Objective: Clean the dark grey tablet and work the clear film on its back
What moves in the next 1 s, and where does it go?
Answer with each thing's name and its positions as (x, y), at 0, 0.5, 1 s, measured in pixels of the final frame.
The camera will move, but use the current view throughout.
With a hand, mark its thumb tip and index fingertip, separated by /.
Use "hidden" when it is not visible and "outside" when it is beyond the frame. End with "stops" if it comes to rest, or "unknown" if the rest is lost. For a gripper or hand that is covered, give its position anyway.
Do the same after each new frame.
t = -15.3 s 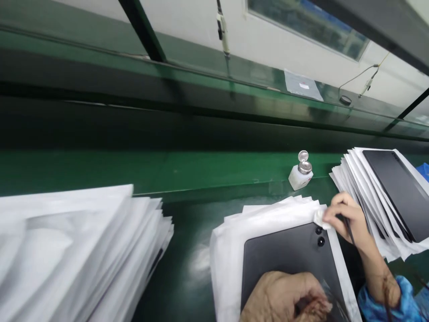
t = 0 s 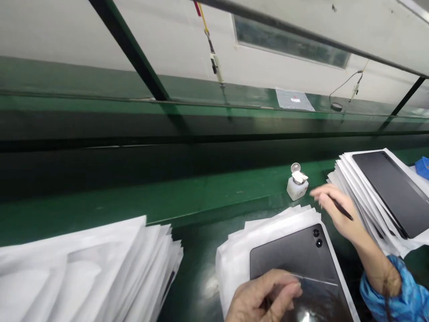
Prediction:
black tweezers: (342, 209) (349, 300) (357, 308)
right hand: (318, 198)/(310, 201) outside/(318, 272) (333, 312)/(328, 273)

